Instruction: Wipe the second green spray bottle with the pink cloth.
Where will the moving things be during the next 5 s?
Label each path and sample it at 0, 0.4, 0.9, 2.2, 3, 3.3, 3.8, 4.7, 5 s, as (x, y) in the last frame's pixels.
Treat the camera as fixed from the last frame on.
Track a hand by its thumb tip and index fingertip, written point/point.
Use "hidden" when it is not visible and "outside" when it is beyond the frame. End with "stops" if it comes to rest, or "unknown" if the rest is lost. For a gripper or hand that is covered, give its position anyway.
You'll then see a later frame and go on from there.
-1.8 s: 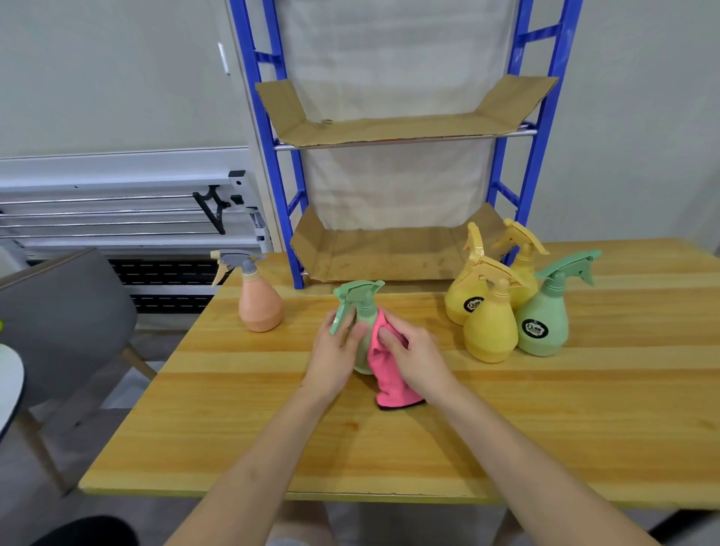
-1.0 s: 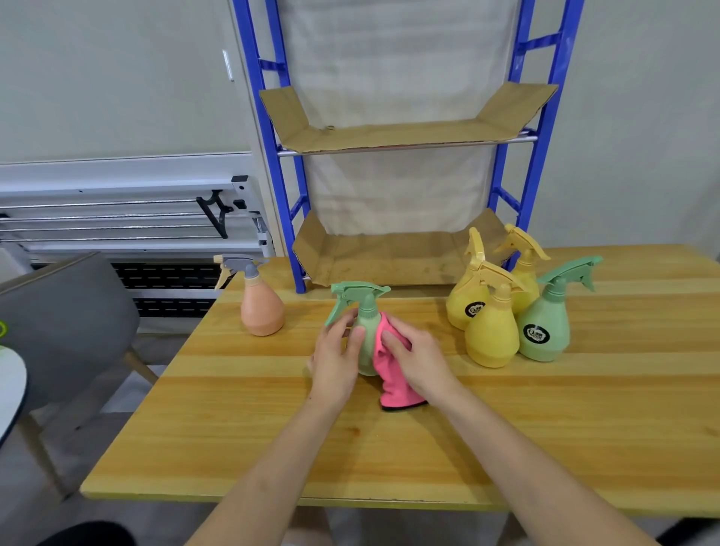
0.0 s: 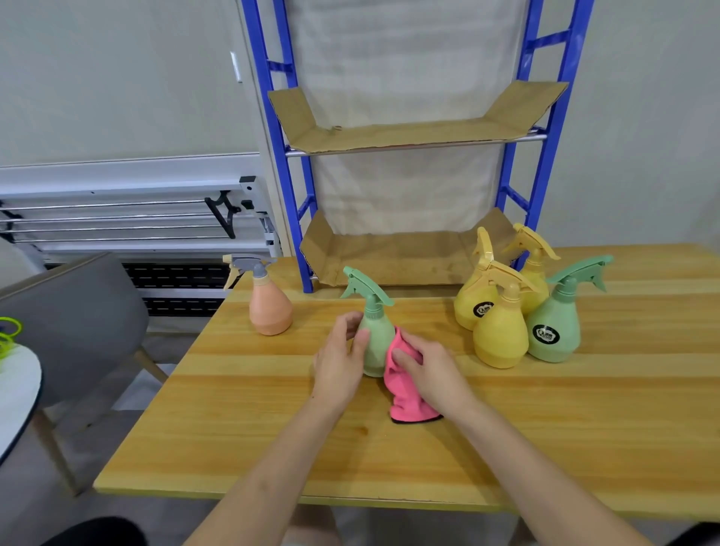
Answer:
green spray bottle: (375, 333) (372, 330) (373, 334) (369, 331) (368, 329) (364, 286) (365, 281) (385, 278) (386, 274)
pink cloth: (406, 383) (396, 363) (405, 382) (389, 365) (409, 383) (426, 328) (406, 306) (414, 321) (417, 311)
left hand: (368, 327)/(366, 318) (368, 327)/(365, 310) (371, 331)/(362, 315) (367, 323)/(361, 307) (371, 301)/(359, 301) (346, 262)/(354, 263) (336, 254)/(348, 250) (358, 252)/(370, 249) (371, 246)/(375, 255)
right hand: (395, 351)/(397, 324) (381, 337)/(384, 309) (393, 345)/(387, 326) (379, 333)/(376, 305) (404, 357)/(402, 335) (447, 302)/(446, 284) (400, 307)/(406, 269) (449, 275)/(424, 268) (429, 289)/(432, 259)

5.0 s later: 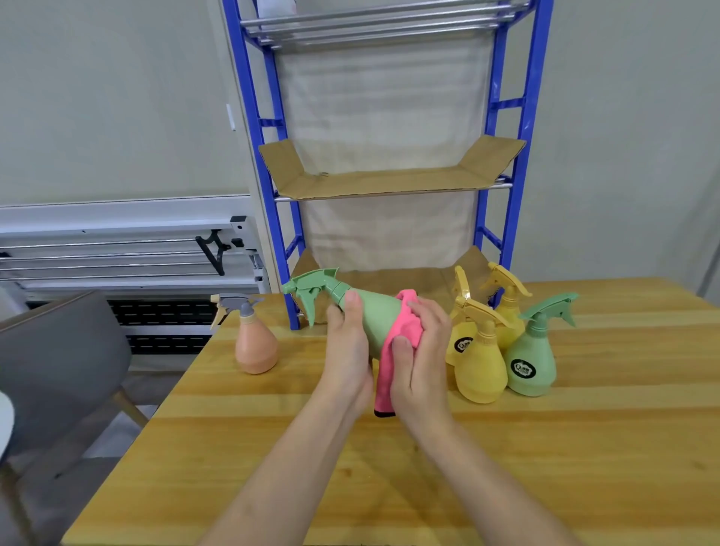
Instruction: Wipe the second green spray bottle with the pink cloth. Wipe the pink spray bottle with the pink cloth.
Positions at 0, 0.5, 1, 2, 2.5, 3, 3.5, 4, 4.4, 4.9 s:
green spray bottle: (367, 313) (367, 314) (369, 307) (376, 312) (395, 348) (415, 336) (411, 326) stops
pink cloth: (396, 349) (395, 350) (390, 360) (405, 391) (447, 388) (462, 394) (450, 390) (354, 372) (310, 362) (317, 357)
left hand: (352, 288)/(357, 295) (355, 285)/(354, 295) (362, 305)/(367, 290) (369, 289)/(368, 281) (399, 334)/(394, 332) (421, 326)/(402, 317) (405, 320)/(395, 314) (280, 341)/(282, 339) (209, 308)/(197, 303) (215, 300)/(220, 298)
right hand: (406, 328)/(410, 299) (406, 323)/(407, 298) (390, 331)/(398, 303) (403, 349)/(399, 346) (448, 359)/(448, 347) (465, 363)/(462, 353) (451, 358)/(460, 353) (353, 341)/(358, 334) (308, 329)/(312, 324) (312, 324)/(316, 319)

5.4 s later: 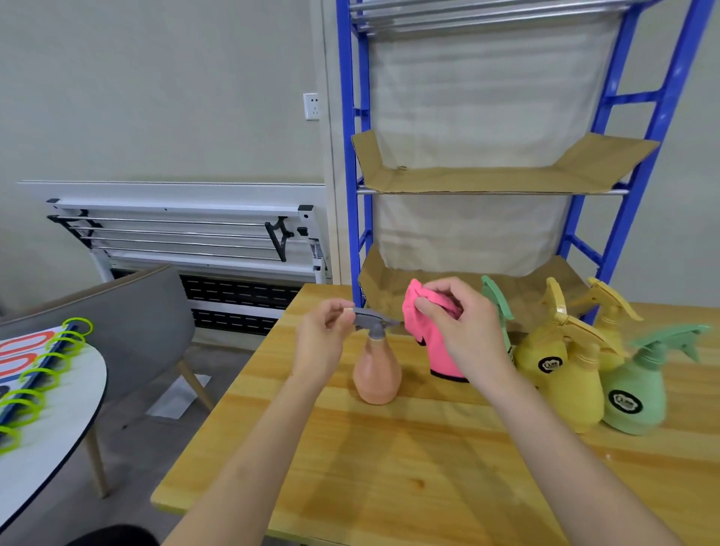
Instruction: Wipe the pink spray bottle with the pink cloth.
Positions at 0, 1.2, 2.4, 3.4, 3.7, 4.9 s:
pink cloth: (433, 331) (457, 374) (448, 366) (457, 372) (447, 380) (448, 383)
pink spray bottle: (377, 364) (419, 385) stops
left hand: (346, 314)/(352, 309) (391, 328)/(393, 326) (390, 330)/(394, 332) (396, 328)/(396, 329) stops
right hand: (419, 302)/(420, 296) (425, 330)/(421, 342) (423, 323)/(417, 335) (422, 345)/(412, 337) (413, 339)/(418, 349) (409, 352)/(421, 335)

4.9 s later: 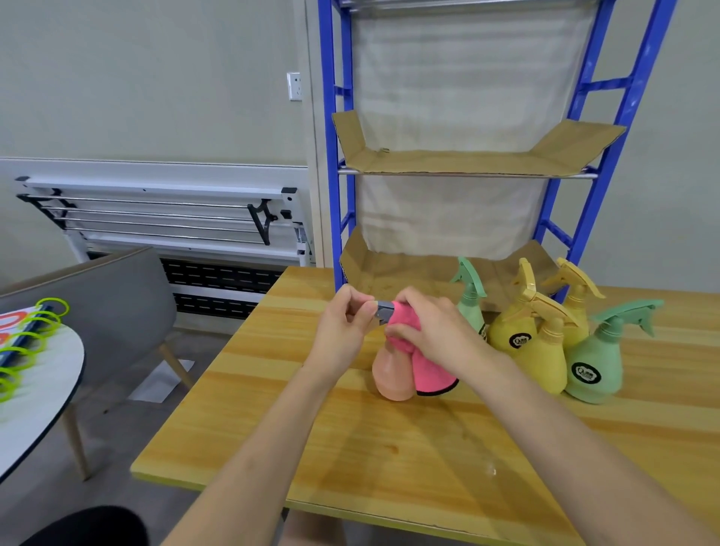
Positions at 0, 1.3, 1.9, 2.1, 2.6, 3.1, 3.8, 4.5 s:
pink cloth: (422, 356) (439, 347) (423, 374) (421, 377) (432, 335) (419, 355) (424, 372) (443, 362)
left hand: (372, 303)/(371, 307) (399, 345)/(395, 323) (400, 338)/(400, 325) (395, 338)/(397, 323) (406, 334)/(403, 303) (392, 340)/(405, 305) (398, 339)/(405, 307) (400, 320)/(401, 307)
right hand: (385, 326)/(398, 310) (434, 308)/(430, 298) (420, 332)/(407, 314) (417, 346)/(407, 318) (433, 300)/(430, 283) (410, 319)/(402, 315) (412, 324)/(398, 327) (450, 319)/(438, 314)

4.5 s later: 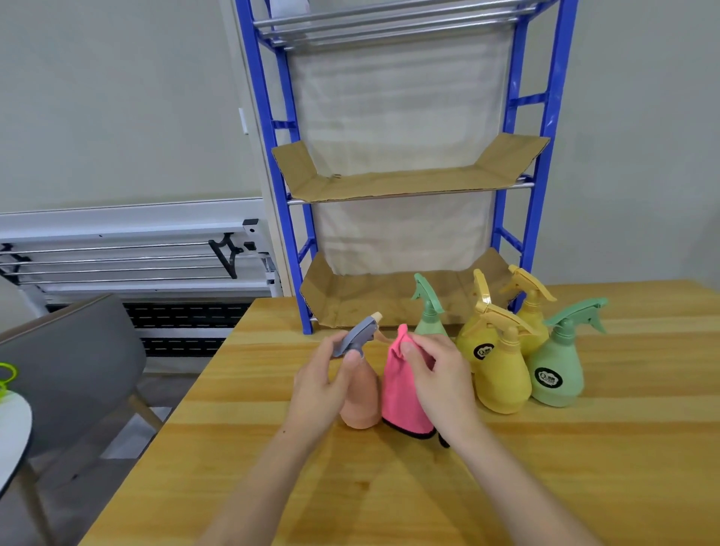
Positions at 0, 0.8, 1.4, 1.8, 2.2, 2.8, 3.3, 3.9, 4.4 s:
pink cloth: (404, 386) (398, 387) (394, 414) (375, 410) (373, 406) (363, 410) (357, 408) (362, 400) (370, 422)
left hand: (355, 349)/(356, 334) (336, 337)/(345, 330) (339, 361)/(348, 351) (350, 363)/(355, 358) (348, 364)/(354, 358) (347, 364)/(352, 364) (354, 361)/(352, 368) (348, 362)/(350, 371) (344, 362)/(348, 366)
right hand: (406, 341)/(394, 337) (385, 346)/(380, 347) (385, 390)/(384, 379) (377, 370)/(372, 368) (369, 401)/(367, 358) (363, 385)/(360, 355) (359, 379)/(361, 346) (359, 388)/(365, 357) (369, 402)/(375, 362)

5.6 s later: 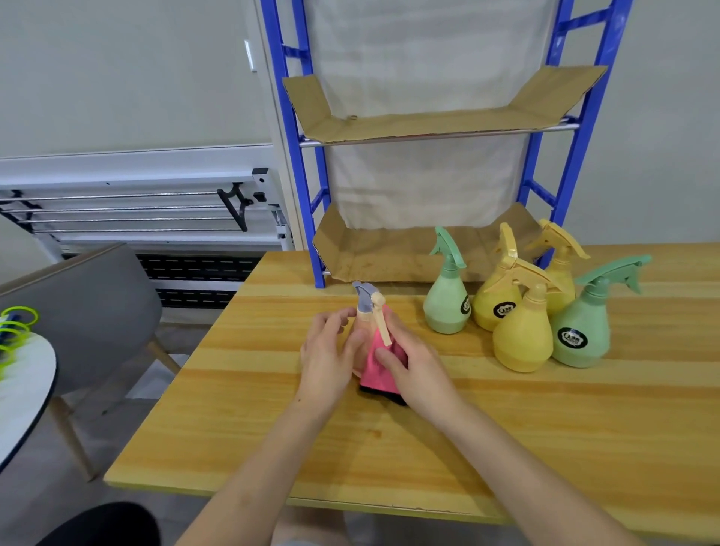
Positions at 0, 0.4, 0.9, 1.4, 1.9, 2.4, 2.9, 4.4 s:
pink cloth: (381, 365) (384, 361) (377, 354) (382, 365) (384, 366) (382, 360) (387, 360) (411, 379)
right hand: (379, 350)/(382, 305) (383, 342)/(380, 307) (376, 332)/(377, 299) (381, 353)/(383, 310) (383, 349)/(384, 312) (378, 341)/(376, 309) (380, 351)/(378, 306) (406, 370)/(398, 329)

